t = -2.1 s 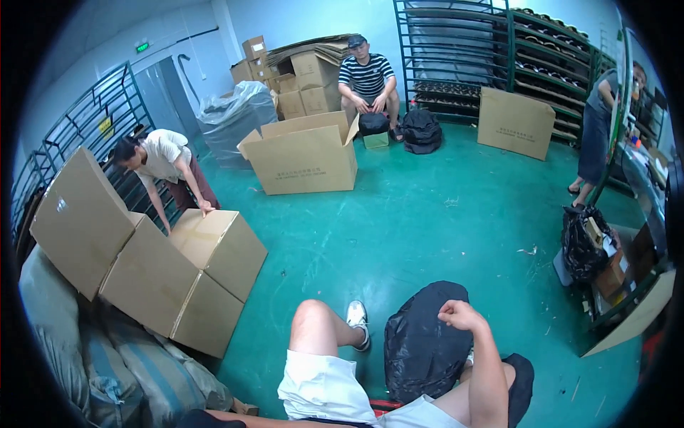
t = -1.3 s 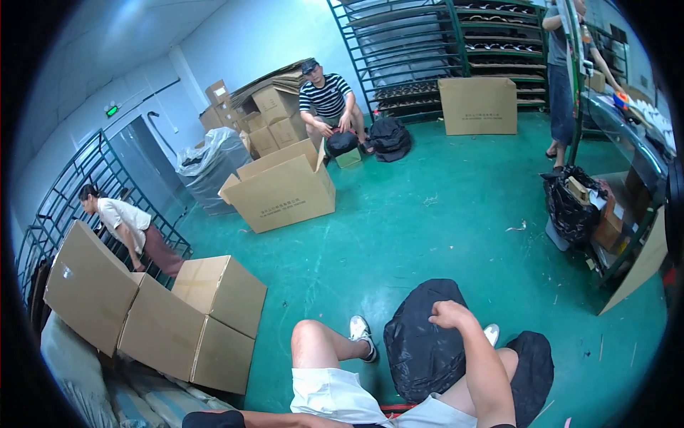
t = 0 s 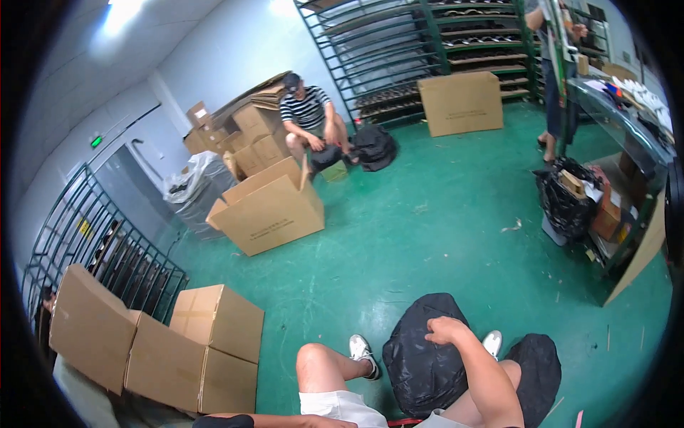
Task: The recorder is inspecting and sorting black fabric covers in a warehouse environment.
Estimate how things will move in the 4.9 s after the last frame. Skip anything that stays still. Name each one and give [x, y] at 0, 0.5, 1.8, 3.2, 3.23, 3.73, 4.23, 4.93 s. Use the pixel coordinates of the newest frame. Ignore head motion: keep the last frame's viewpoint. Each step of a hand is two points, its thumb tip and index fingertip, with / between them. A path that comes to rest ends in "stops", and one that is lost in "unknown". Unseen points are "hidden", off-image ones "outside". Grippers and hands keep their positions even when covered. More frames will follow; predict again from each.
left hand: outside outside [423, 367]/[414, 342] [428, 400]/[425, 358] stops

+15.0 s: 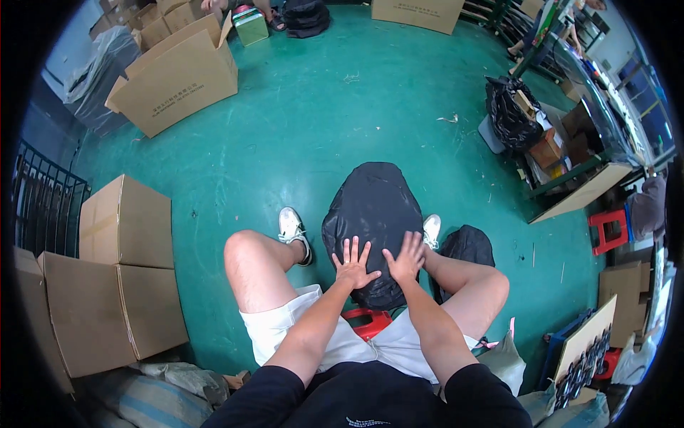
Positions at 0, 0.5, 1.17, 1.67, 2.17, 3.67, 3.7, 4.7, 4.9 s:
stack of black fabric covers: [374, 230] [370, 230] [374, 232] [374, 225] [347, 183] [190, 291] [191, 290] [196, 274] [195, 276]
left hand: [381, 275]/[368, 243] [357, 257]/[316, 253] [357, 249]/[351, 252] [361, 237]/[360, 241] [323, 154]/[324, 156] [256, 306]/[230, 313] [253, 301]/[227, 307] [246, 280]/[220, 285] [241, 286]/[218, 287]
right hand: [386, 251]/[410, 232] [392, 250]/[416, 246] [400, 242]/[419, 241] [405, 231]/[413, 223] [389, 155]/[394, 151] [474, 220]/[474, 215] [480, 222]/[480, 217] [516, 243]/[518, 238] [515, 240]/[518, 236]

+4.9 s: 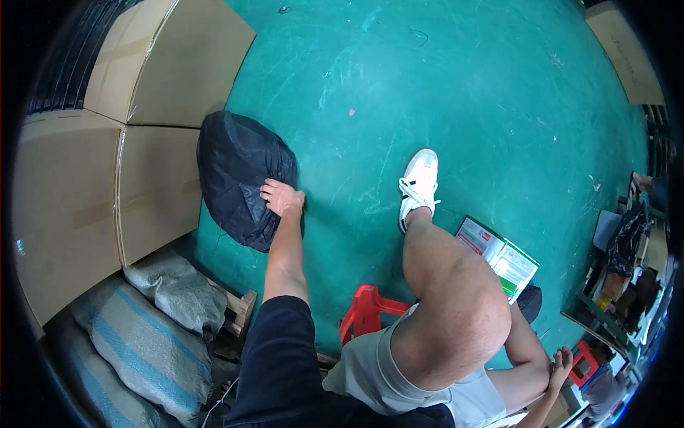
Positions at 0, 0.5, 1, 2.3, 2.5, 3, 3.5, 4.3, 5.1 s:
stack of black fabric covers: [246, 178] [268, 191] [316, 229] outside stops
single black fabric cover: hidden hidden hidden [299, 164] [328, 178] [605, 326] [585, 338] [523, 323] [543, 317]
left hand: [297, 195]/[265, 181] [299, 216]/[294, 206] [367, 235]/[349, 237] [247, 151]/[249, 154] [269, 124]/[270, 142] [633, 307]/[603, 319] [611, 323]/[590, 333] [513, 284]/[506, 277] [540, 286]/[553, 285]
right hand: [559, 352]/[562, 349] [562, 343]/[563, 339] [566, 336]/[566, 332] [552, 330]/[557, 326] [552, 328]/[556, 321] [529, 333]/[561, 293] [574, 309]/[592, 315] [586, 284]/[574, 283] [591, 307]/[584, 298]

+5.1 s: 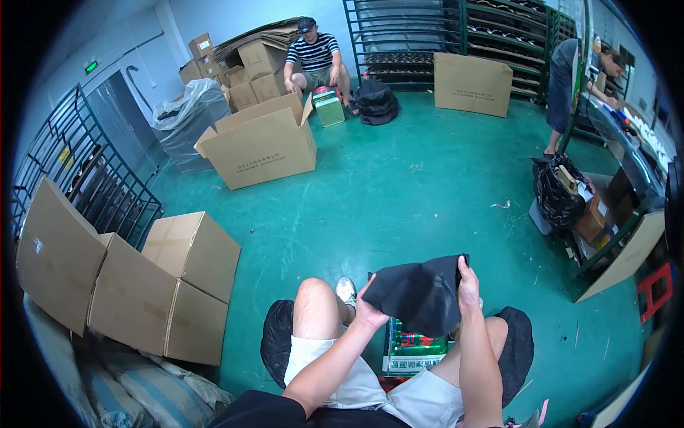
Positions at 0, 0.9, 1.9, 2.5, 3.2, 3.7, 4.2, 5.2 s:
single black fabric cover: [417, 293] [413, 307] [417, 315] [407, 302] [410, 306] stops
left hand: [373, 274]/[394, 271] [381, 310]/[380, 316] [386, 340]/[391, 346] [375, 322]/[370, 328] [381, 330]/[376, 333] [391, 339]/[385, 346] [390, 344]/[389, 348] [388, 353]/[389, 360]
right hand: [463, 257]/[448, 260] [447, 313]/[453, 317] [451, 340]/[451, 344] [432, 335]/[437, 336] [435, 341]/[438, 343] [441, 333]/[446, 337] [442, 340]/[441, 342] [440, 336]/[454, 337]

